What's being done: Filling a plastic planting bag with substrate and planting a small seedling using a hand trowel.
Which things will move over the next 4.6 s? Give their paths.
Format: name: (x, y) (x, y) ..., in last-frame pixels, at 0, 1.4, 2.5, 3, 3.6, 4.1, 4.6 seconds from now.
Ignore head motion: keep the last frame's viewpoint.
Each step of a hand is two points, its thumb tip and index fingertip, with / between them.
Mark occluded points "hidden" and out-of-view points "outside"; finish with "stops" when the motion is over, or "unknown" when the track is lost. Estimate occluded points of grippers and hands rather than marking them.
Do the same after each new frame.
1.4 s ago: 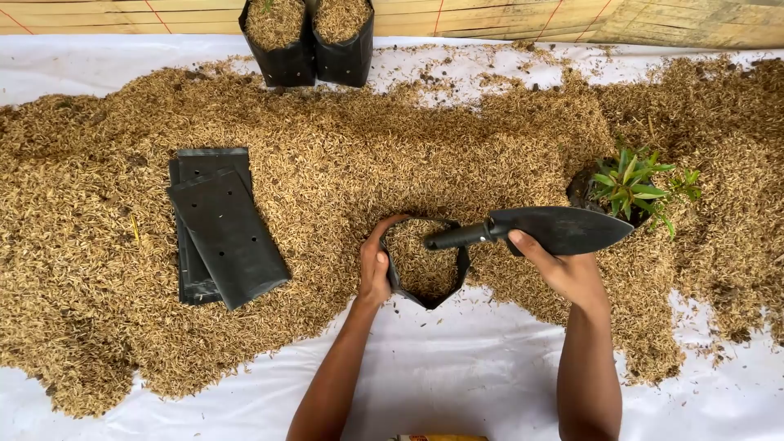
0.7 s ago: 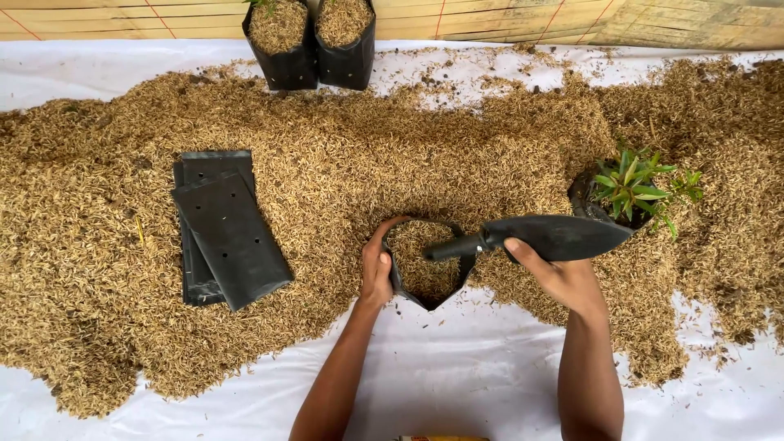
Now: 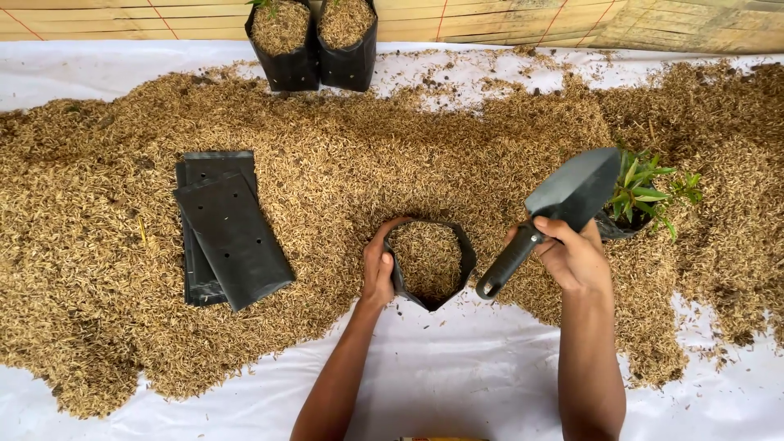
black hand trowel: (555, 213) (527, 188) (497, 183) (495, 174) (486, 227) (510, 250) (515, 201)
right hand: (532, 216)/(551, 210) (547, 206)/(544, 181) (511, 196)/(499, 178) (505, 182)/(501, 174) (524, 220)/(509, 205) (533, 227)/(552, 225) (552, 196)/(543, 184)

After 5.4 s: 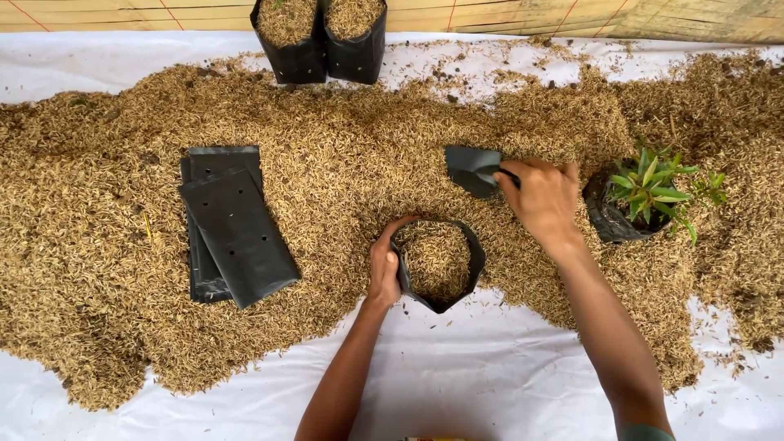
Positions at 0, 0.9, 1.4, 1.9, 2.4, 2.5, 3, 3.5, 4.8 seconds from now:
black hand trowel: (484, 172) (486, 164) (492, 234) (525, 265) (511, 194) (524, 175) (524, 219) (541, 218) (516, 226)
right hand: (498, 176)/(498, 171) (516, 167)/(509, 164) (528, 224)/(521, 211) (547, 252)/(559, 230) (529, 219)/(518, 204) (525, 210)/(516, 188) (506, 226)/(505, 229) (528, 214)/(528, 203) (506, 231)/(500, 216)

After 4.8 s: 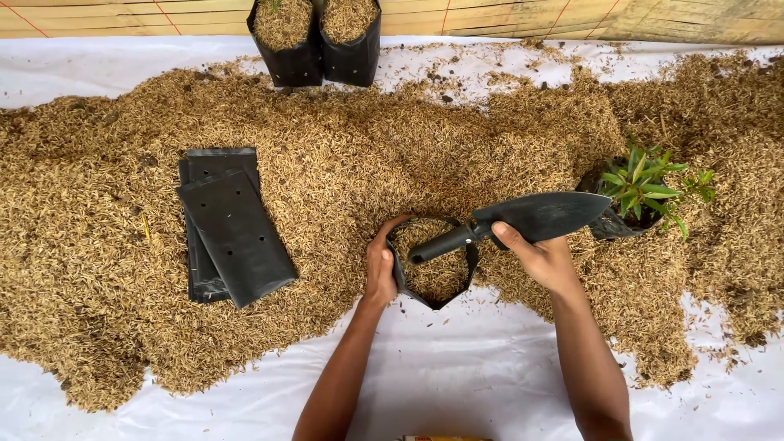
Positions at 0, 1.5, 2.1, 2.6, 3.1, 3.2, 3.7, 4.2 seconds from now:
black hand trowel: (512, 222) (513, 180) (528, 171) (479, 115) (483, 138) (482, 143) (477, 146) (491, 160)
right hand: (502, 227)/(496, 213) (518, 217)/(508, 188) (555, 190)/(552, 167) (511, 125)/(501, 113) (508, 145)/(499, 131) (505, 151)/(496, 135) (496, 143)/(496, 138) (528, 156)/(523, 147)

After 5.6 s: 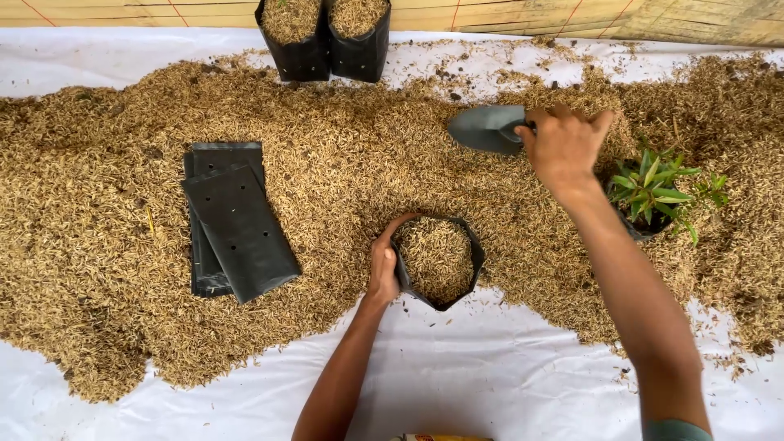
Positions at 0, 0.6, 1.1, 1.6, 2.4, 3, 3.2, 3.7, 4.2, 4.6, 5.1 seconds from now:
black hand trowel: (502, 129) (482, 139) (473, 139) (493, 162) (490, 266) (525, 203) (526, 169) (519, 198) (553, 195) (525, 202) (507, 212)
left hand: (387, 248)/(418, 211) (387, 247)/(420, 209) (387, 247)/(421, 209) (386, 248)/(420, 210) (381, 252)/(428, 211) (441, 259)/(428, 209) (443, 268)/(427, 207) (400, 267)/(411, 211) (415, 256)/(407, 209) (400, 242)/(396, 209) (397, 241)/(394, 210)
right hand: (523, 130)/(535, 121) (500, 137)/(499, 128) (495, 136)/(491, 133) (525, 157)/(521, 152) (518, 256)/(543, 255) (555, 214)/(561, 207) (533, 198)/(517, 180) (513, 208)/(510, 209) (531, 199)/(534, 202) (508, 201)/(513, 198) (490, 212)/(497, 211)

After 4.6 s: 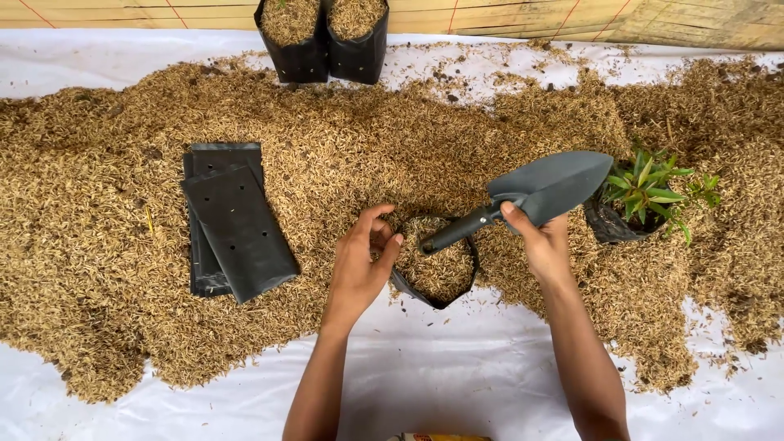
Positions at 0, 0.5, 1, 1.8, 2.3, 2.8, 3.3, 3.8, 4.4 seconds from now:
black hand trowel: (521, 200) (503, 210) (507, 217) (543, 204) (561, 202) (566, 207) (531, 205) (533, 204) (484, 134)
left hand: (398, 240)/(393, 208) (394, 239)/(391, 208) (396, 244)/(393, 211) (407, 265)/(395, 205) (396, 250)/(390, 206) (397, 255)/(392, 208) (390, 247)/(384, 208) (396, 243)/(390, 211) (399, 242)/(391, 209)
right hand: (504, 199)/(508, 196) (486, 210)/(493, 209) (495, 223)/(492, 217) (525, 208)/(526, 187) (534, 206)/(538, 189) (533, 204)/(536, 195) (511, 202)/(516, 194) (523, 202)/(521, 189) (517, 153)/(513, 132)

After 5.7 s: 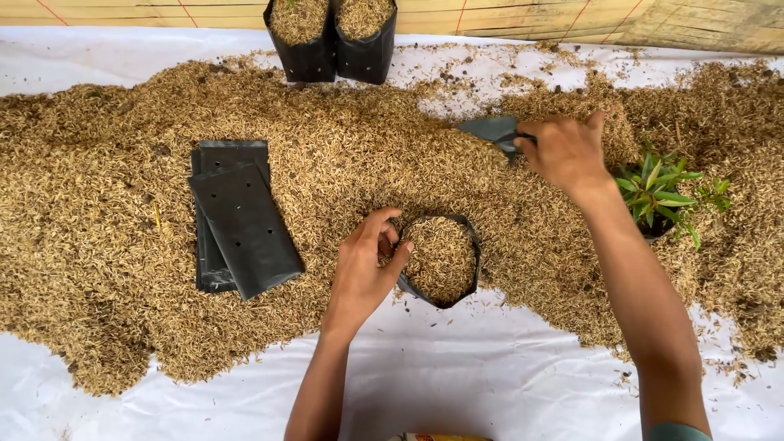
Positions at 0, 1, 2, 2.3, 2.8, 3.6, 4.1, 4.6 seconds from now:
black hand trowel: (500, 134) (508, 194) (522, 221) (499, 173) (511, 210) (542, 198) (538, 206) (520, 192)
left hand: (405, 243)/(398, 211) (391, 235)/(392, 216) (410, 246)/(414, 228) (410, 249)/(414, 244) (408, 247)/(415, 238) (408, 254)/(412, 226) (411, 243)/(411, 228) (434, 264)/(430, 261)
right hand: (526, 139)/(520, 130) (546, 189)/(533, 178) (563, 222)/(556, 217) (511, 201)/(493, 186) (499, 219)/(498, 217) (524, 203)/(527, 197) (517, 210)/(520, 204) (517, 214)/(521, 201)

